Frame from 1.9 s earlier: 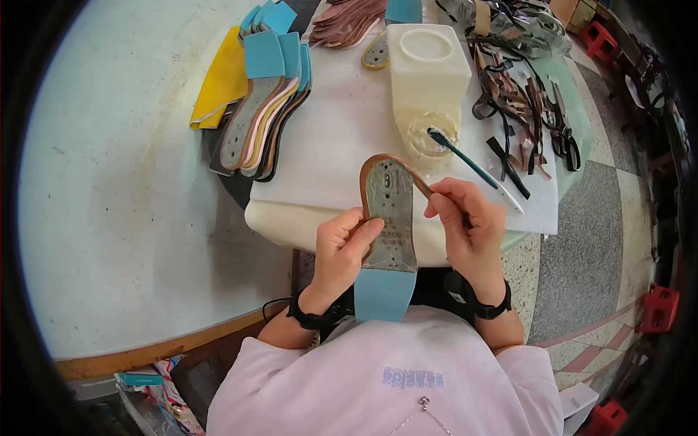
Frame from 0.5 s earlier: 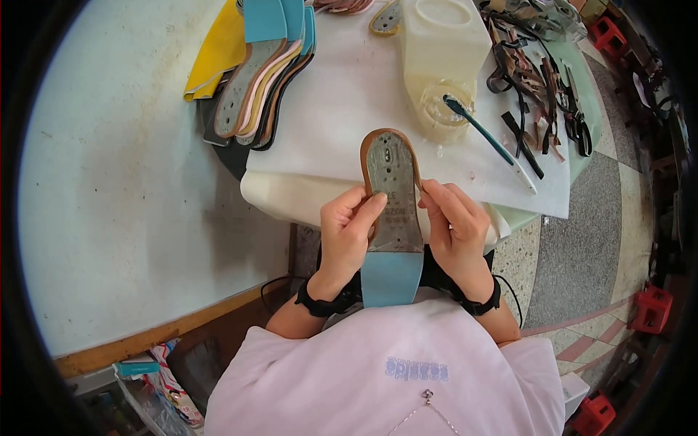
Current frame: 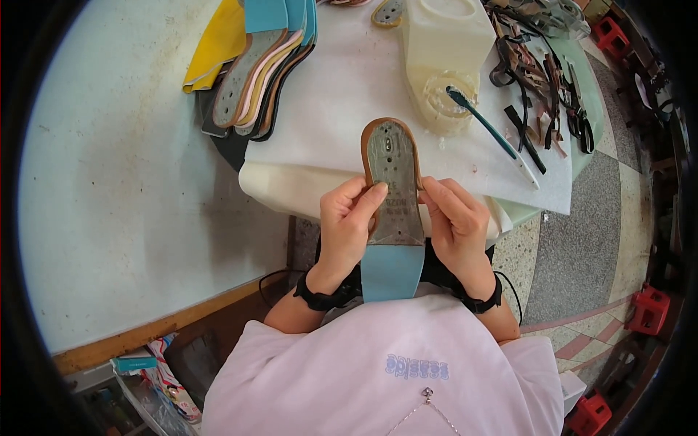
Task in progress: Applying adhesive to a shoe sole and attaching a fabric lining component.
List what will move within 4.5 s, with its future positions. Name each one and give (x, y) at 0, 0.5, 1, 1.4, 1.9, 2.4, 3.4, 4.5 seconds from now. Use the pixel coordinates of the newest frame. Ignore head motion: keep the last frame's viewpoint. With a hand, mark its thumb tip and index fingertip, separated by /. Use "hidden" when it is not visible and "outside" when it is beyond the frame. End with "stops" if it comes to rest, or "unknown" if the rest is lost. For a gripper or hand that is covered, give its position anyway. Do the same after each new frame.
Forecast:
grey shoe sole with blue toe lining and brown edging: (394, 210) (395, 210) (394, 210) (390, 203) (390, 189) (386, 186) (387, 191) (393, 191)
left hand: (380, 185)/(386, 194) (383, 181)/(391, 185) (384, 177)/(391, 188) (378, 167)/(385, 174) (377, 143)/(384, 159) (373, 141)/(382, 151) (374, 147)/(382, 156) (394, 179)/(414, 159)
right hand: (432, 201)/(423, 180) (432, 210)/(422, 185) (435, 214)/(421, 185) (435, 214)/(417, 186) (433, 214)/(418, 182) (433, 218)/(413, 184) (428, 223)/(415, 193) (422, 214)/(420, 182)

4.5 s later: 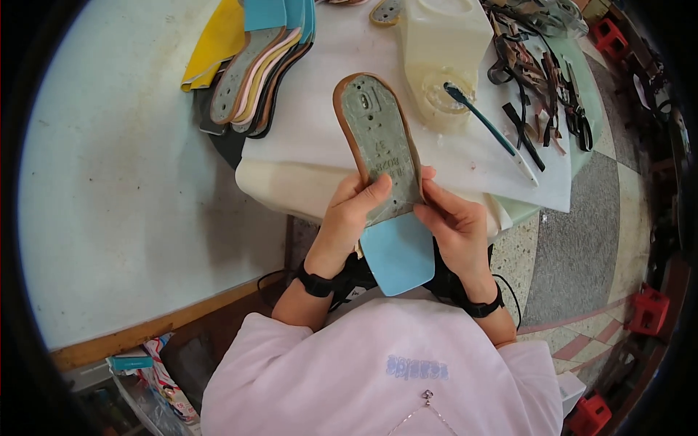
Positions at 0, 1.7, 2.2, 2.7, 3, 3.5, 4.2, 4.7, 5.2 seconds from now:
grey shoe sole with blue toe lining and brown edging: (390, 187) (395, 197) (396, 195) (409, 198) (412, 195) (420, 194) (425, 193) (427, 194) (420, 193)
left hand: (391, 174)/(412, 155) (396, 192)/(412, 163) (401, 200)/(416, 173) (418, 203)/(433, 187) (418, 203)/(431, 183) (423, 203)/(435, 194) (426, 203)/(439, 192) stops
right hand: (420, 212)/(418, 179) (433, 214)/(427, 214) (439, 202)/(454, 185) (447, 182)/(455, 161) (451, 172)/(456, 155) (461, 168)/(464, 156) (465, 154)/(468, 140) (469, 156)/(473, 145) (463, 118)/(453, 134)

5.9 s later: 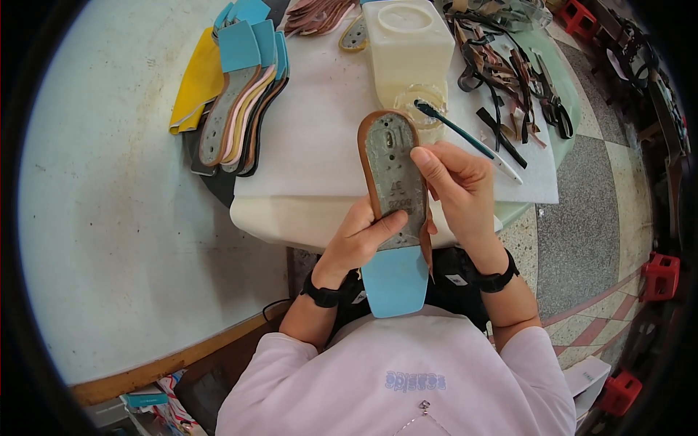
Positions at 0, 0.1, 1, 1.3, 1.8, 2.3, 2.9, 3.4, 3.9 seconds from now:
grey shoe sole with blue toe lining and brown edging: (397, 213) (395, 212) (380, 214) (376, 211) (374, 210) (358, 218) (347, 216) (345, 229) (346, 212)
left hand: (408, 213)/(423, 200) (404, 212)/(420, 197) (383, 212)/(399, 193) (377, 204)/(393, 185) (370, 202)/(381, 175) (342, 223)/(370, 184) (306, 252)/(259, 222) (326, 226)/(323, 224) (334, 218)/(332, 209)
right hand: (415, 157)/(407, 159) (409, 163)/(402, 160) (398, 182)/(385, 175) (389, 193)/(382, 177) (389, 210)/(387, 192) (386, 233)/(382, 216) (394, 226)/(386, 205) (382, 241)/(378, 221) (394, 218)/(388, 203)

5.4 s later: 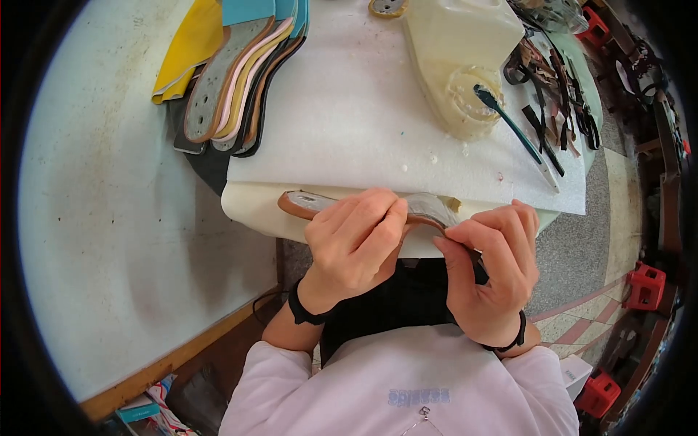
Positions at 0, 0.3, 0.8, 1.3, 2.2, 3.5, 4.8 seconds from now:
grey shoe sole with blue toe lining and brown edging: (406, 209) (409, 207) (409, 207) (410, 207) (425, 190) (437, 190) (619, 179)
left hand: (400, 216)/(401, 203) (396, 214)/(401, 201) (396, 217)/(401, 202) (403, 215)/(407, 199) (416, 177)/(417, 166) (417, 181)/(438, 163) (624, 155)/(619, 146)
right hand: (452, 239)/(459, 236) (446, 234)/(455, 230) (439, 231)/(445, 221) (437, 223)/(448, 215) (476, 179)/(467, 180) (461, 210)/(477, 183) (614, 132)/(605, 120)

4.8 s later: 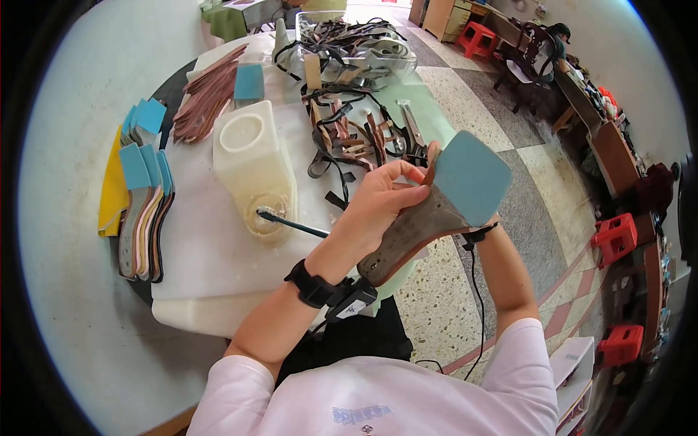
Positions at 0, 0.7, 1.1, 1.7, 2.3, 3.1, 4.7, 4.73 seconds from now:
grey shoe sole with blue toe lining and brown edging: (430, 211) (425, 209) (425, 212) (442, 246) (448, 280) (450, 309) (447, 321) (446, 321)
black-handled scissors: (416, 137) (438, 116) (474, 127) (530, 192) (548, 189) (473, 196) stops
left hand: (425, 188)/(422, 181) (411, 190)/(410, 183) (414, 194)/(414, 183) (434, 223)/(441, 211) (443, 258)/(456, 245) (457, 284)/(470, 276) (451, 294)/(462, 287) (450, 294)/(462, 285)
right hand: (434, 161)/(425, 155) (467, 133)/(459, 110) (497, 172)/(505, 134) (581, 249)/(547, 216) (576, 244)/(555, 211) (483, 259)/(468, 222) (477, 264)/(476, 240) (476, 262)/(476, 238)

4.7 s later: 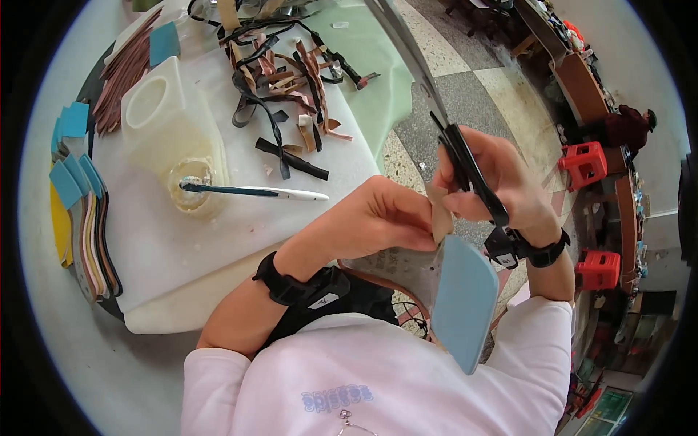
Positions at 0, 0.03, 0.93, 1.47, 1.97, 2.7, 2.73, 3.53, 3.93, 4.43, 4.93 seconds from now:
grey shoe sole with blue toe lining and brown edging: (423, 280) (423, 280) (407, 280) (406, 285) (405, 309) (388, 294) (386, 290) (350, 201) (355, 181) (353, 194) (341, 185)
black-handled scissors: (445, 126) (446, 123) (505, 220) (504, 259) (502, 267) (477, 254) (475, 250) (447, 197) (439, 142) (472, 116) (456, 142)
left hand: (423, 244)/(436, 235) (422, 244)/(436, 233) (412, 244)/(430, 235) (414, 253)/(433, 242) (410, 274)/(421, 264) (406, 276)/(420, 266) (403, 273)/(417, 264) (342, 173)/(390, 181) (350, 166)/(358, 155) (336, 170)/(342, 157) (317, 170)/(308, 150)
right hand: (453, 209)/(448, 177) (451, 207)/(447, 175) (539, 288)/(502, 235) (547, 334)/(524, 273) (542, 320)/(530, 276) (520, 292)/(499, 262) (519, 290)/(497, 260) (475, 231)/(475, 214) (471, 200)/(450, 186) (416, 189)/(431, 161) (393, 180)/(412, 173)

